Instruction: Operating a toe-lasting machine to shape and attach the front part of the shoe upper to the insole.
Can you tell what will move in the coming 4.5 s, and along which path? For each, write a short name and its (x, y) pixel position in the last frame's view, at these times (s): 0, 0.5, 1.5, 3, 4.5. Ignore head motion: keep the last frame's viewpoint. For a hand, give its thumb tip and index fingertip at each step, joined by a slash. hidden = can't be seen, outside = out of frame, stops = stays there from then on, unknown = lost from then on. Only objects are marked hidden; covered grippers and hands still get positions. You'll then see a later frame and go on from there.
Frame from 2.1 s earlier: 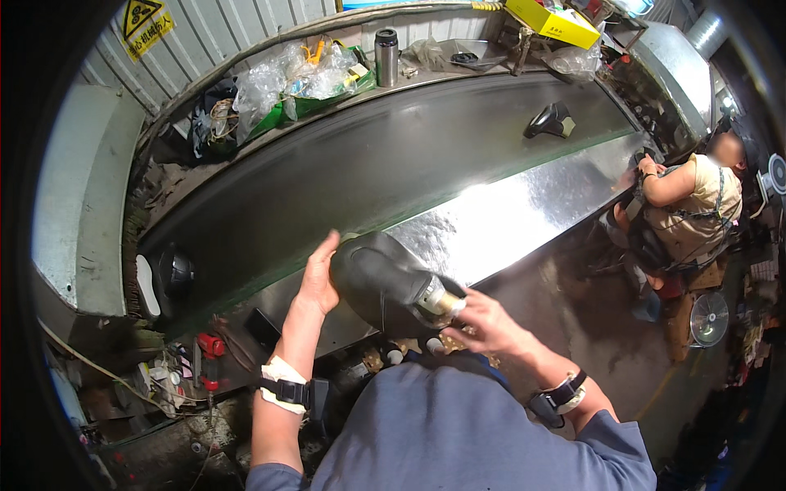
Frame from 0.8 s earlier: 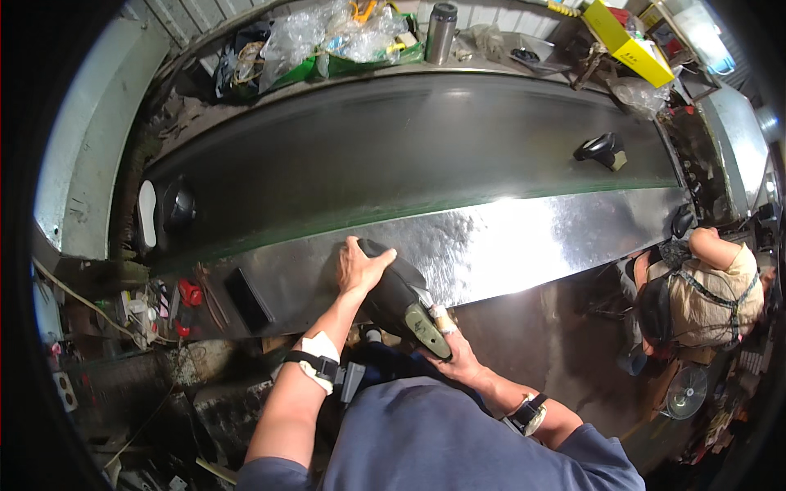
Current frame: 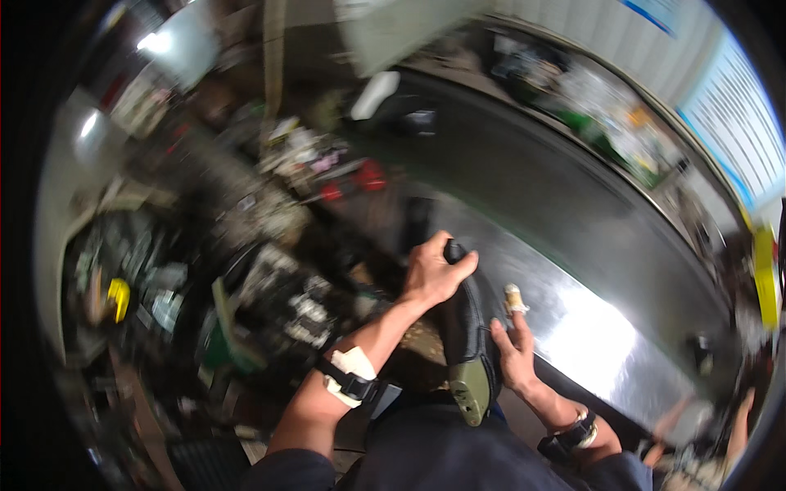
black shoe upper on green last: (469, 334) (221, 355) (189, 327) (188, 334) (188, 334)
left hand: (473, 256)/(453, 254) (164, 310)/(183, 313) (183, 346)/(189, 343) (226, 409)/(232, 405) (181, 398)/(183, 394)
right hand: (493, 324)/(499, 304) (233, 337)/(243, 320) (190, 311)/(205, 295) (240, 291)/(258, 267) (334, 296)/(340, 278)

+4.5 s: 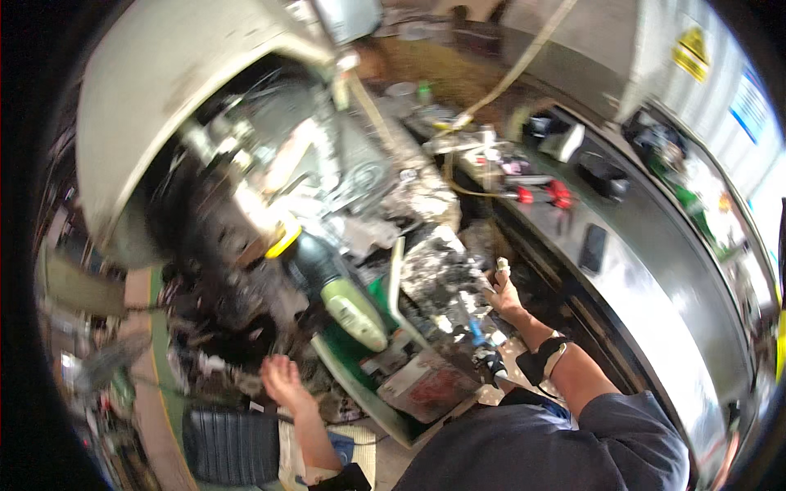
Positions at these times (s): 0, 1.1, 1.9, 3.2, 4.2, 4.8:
black leather shoe upper: (602, 176) (602, 176) (602, 176) (649, 327) (606, 314) (602, 334)
green shoe last with white insole: (565, 141) (565, 141) (565, 141) (662, 260) (651, 331) (646, 353)
left hand: (268, 368)/(266, 363) (577, 288)/(581, 266) (638, 224)/(634, 226) (638, 278)/(654, 267) (644, 270)/(639, 272) (647, 294)/(631, 285)
right hand: (479, 293)/(486, 277) (627, 361)/(639, 344) (665, 308)/(660, 314) (679, 357)/(669, 348) (635, 350)/(660, 343) (631, 367)/(652, 352)

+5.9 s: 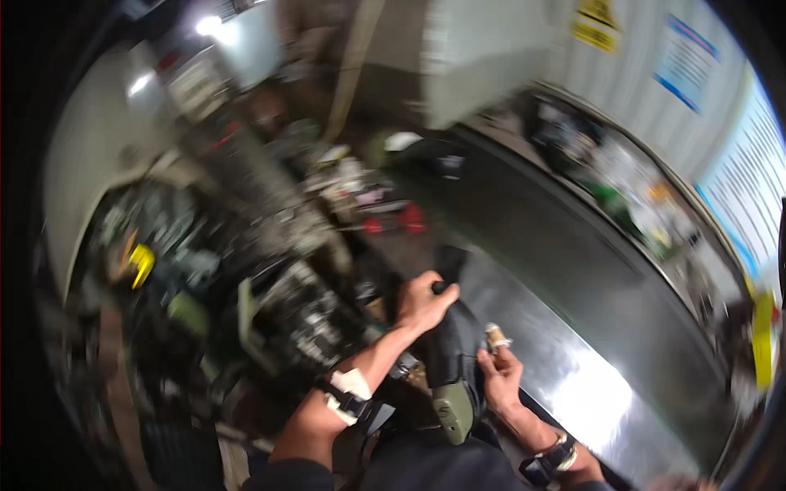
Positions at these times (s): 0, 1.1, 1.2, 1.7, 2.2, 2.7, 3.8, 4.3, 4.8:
black leather shoe upper: (454, 344) (209, 309) (206, 308) (209, 301) (218, 309) (215, 311) (208, 303) stops
green shoe last with white insole: (452, 408) (220, 355) (214, 352) (216, 343) (227, 353) (227, 355) (228, 350) (234, 351) (236, 349)
left hand: (455, 286)/(439, 289) (192, 348)/(203, 337) (187, 336)/(197, 326) (194, 329)/(203, 319) (205, 333)/(214, 330) stops
right hand: (481, 351)/(484, 340) (224, 314)/(227, 300) (222, 312)/(227, 297) (222, 304)/(235, 292) (227, 305)/(244, 288) (223, 303)/(238, 292) (224, 306)/(232, 295) (226, 302)/(246, 284) (224, 298)/(236, 286)

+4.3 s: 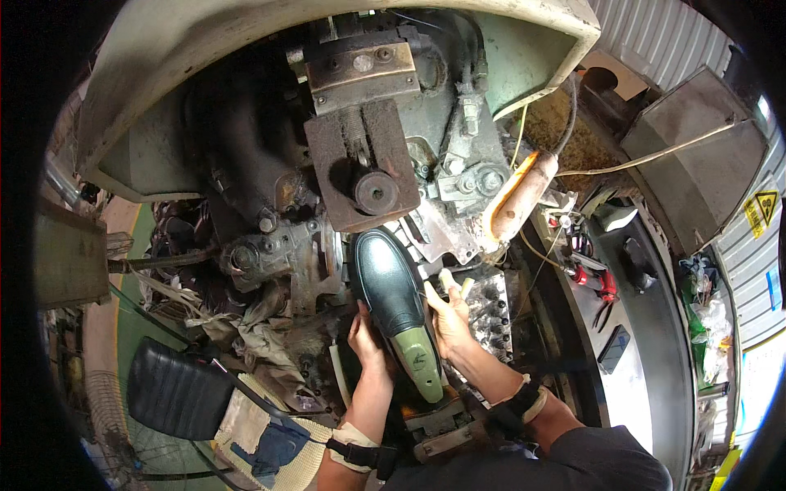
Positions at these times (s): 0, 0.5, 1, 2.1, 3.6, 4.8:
black leather shoe upper: (387, 280) (391, 276) (393, 264) (447, 388) hidden hidden
green shoe last with white insole: (418, 360) (421, 358) (426, 342) (506, 445) hidden hidden
left hand: (356, 303)/(374, 302) (347, 302)/(366, 301) (398, 394)/(373, 374) (421, 376)/(442, 348) (592, 367)/(597, 357) (588, 362)/(592, 344)
right hand: (425, 289)/(443, 272) (431, 285)/(440, 271) (511, 291)/(502, 285) outside/(583, 449) (622, 465)/(633, 465) (621, 465)/(626, 465)

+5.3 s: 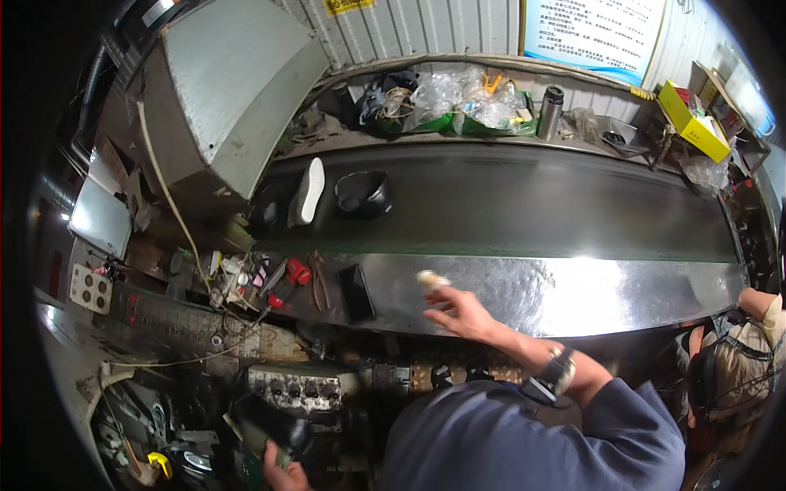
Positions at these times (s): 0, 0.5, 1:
black leather shoe upper: (270, 426) (381, 340) (610, 217)
green shoe last with white insole: (255, 437) (371, 366) (608, 228)
left hand: (285, 449)/(269, 436) (342, 358)/(363, 347) (369, 351)/(376, 351)
right hand: (436, 312)/(435, 288) (413, 334)/(408, 279) (636, 216)/(648, 200)

